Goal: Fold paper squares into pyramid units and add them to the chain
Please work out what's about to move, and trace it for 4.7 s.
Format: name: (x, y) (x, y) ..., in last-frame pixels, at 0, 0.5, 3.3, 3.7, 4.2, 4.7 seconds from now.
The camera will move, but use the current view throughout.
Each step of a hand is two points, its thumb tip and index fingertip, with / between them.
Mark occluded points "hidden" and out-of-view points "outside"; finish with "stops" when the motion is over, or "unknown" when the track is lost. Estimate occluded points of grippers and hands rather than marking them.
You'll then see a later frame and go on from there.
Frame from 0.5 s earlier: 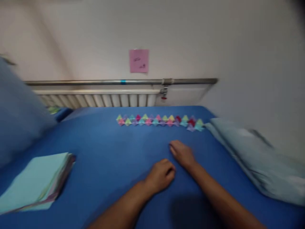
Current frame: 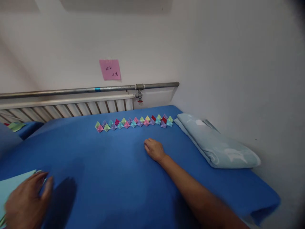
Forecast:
light green paper square: hidden hidden outside (87, 176) (110, 186) (112, 188)
right hand: (145, 144)/(144, 145) (142, 145)/(143, 147) (144, 146)/(145, 145) (143, 147)/(142, 148) (138, 169)/(134, 167) (128, 187)/(127, 189)

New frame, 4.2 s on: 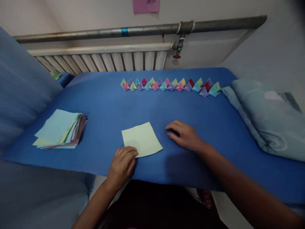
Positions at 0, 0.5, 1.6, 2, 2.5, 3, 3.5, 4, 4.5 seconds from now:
light green paper square: (142, 139) (143, 141) (142, 138) (150, 141) (149, 142) (148, 140) stops
left hand: (133, 156)/(139, 154) (129, 153)/(130, 142) (143, 152)/(147, 147) (150, 155)/(151, 148) (152, 154)/(155, 151) (150, 152)/(151, 150) (150, 147)/(148, 150) (149, 147)/(147, 150) (148, 148)/(145, 148)
right hand: (169, 132)/(164, 130) (158, 144)/(156, 145) (154, 136)/(149, 131) (160, 141)/(157, 137) (171, 153)/(161, 147) (165, 148)/(162, 149) (164, 146)/(166, 148) (165, 146)/(167, 148) (167, 145)/(168, 147)

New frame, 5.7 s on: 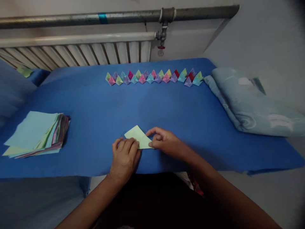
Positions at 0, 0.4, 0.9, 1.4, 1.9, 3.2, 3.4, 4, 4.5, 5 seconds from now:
light green paper square: (139, 137) (148, 144) (149, 146) (150, 144) (149, 140) (148, 138) (148, 138) (148, 138) (148, 139) (149, 141)
left hand: (138, 147)/(139, 143) (141, 143)/(140, 149) (142, 146)/(148, 144) (147, 153)/(149, 149) (147, 150)/(149, 148) (145, 144)/(145, 147) (145, 144)/(145, 147) (142, 148)/(153, 145) (135, 155)/(146, 147) (139, 155)/(143, 148)
right hand: (149, 144)/(146, 137) (149, 143)/(145, 126) (146, 138)/(141, 131) (163, 143)/(159, 142) (166, 144)/(161, 145) (164, 142)/(164, 144) (164, 142)/(164, 144) (163, 143)/(157, 141) (164, 157)/(158, 146) (155, 145)/(152, 135)

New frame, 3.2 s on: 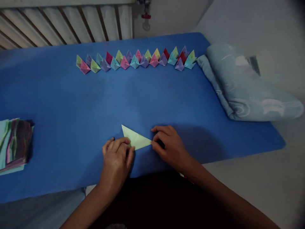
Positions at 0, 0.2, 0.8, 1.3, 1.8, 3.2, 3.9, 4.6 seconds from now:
light green paper square: (135, 138) (135, 138) (135, 138) (135, 140) (136, 142) (141, 89) (146, 99) (142, 104)
left hand: (131, 146)/(132, 149) (132, 146)/(132, 149) (129, 151)/(141, 145) (121, 161)/(134, 149) (125, 159)/(130, 151) (133, 85)/(131, 93) (137, 94)/(133, 103) (142, 97)/(141, 96)
right hand: (153, 140)/(153, 143) (153, 140)/(154, 143) (153, 142)/(146, 140) (154, 157)/(148, 145) (144, 146)/(139, 133) (153, 81)/(152, 79) (153, 85)/(149, 87) (143, 102)/(136, 100)

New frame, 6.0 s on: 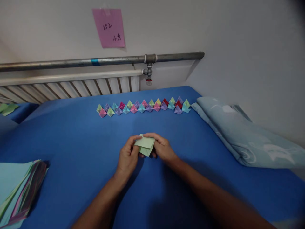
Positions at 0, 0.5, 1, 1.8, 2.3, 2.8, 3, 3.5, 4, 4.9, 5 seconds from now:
light green paper square: (145, 145) (144, 143) (145, 151) (140, 148) (141, 156) (143, 160) stops
left hand: (139, 144)/(142, 138) (141, 140)/(137, 135) (145, 142)/(144, 143) (137, 137)/(135, 143) (140, 140)/(138, 147) (137, 149)/(142, 150) (137, 157)/(143, 160) (140, 167)/(141, 161) (136, 167)/(140, 161) (137, 159)/(139, 158) (136, 158)/(137, 158)
right hand: (150, 141)/(143, 136) (151, 145)/(146, 135) (144, 148)/(146, 146) (142, 158)/(139, 152) (144, 151)/(144, 145) (147, 154)/(145, 155) (149, 153)/(147, 157) (152, 166)/(145, 160) (150, 164)/(146, 161) (150, 155)/(149, 158) (150, 155)/(149, 158)

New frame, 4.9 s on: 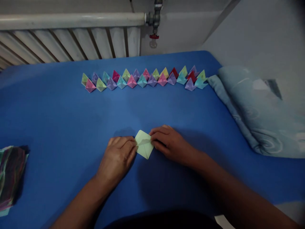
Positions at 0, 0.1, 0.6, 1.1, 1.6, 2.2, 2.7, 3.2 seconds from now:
left hand: (136, 146)/(138, 145) (135, 145)/(136, 144) (134, 142)/(133, 144) (133, 140)/(133, 145) (131, 142)/(138, 136) (126, 154)/(137, 146) (137, 152)/(139, 143) (138, 154)/(139, 144)
right hand: (152, 141)/(150, 144) (152, 141)/(151, 143) (153, 137)/(154, 143) (153, 137)/(154, 142) (152, 137)/(156, 138) (155, 136)/(150, 133) (150, 149)/(145, 144) (149, 152)/(143, 144)

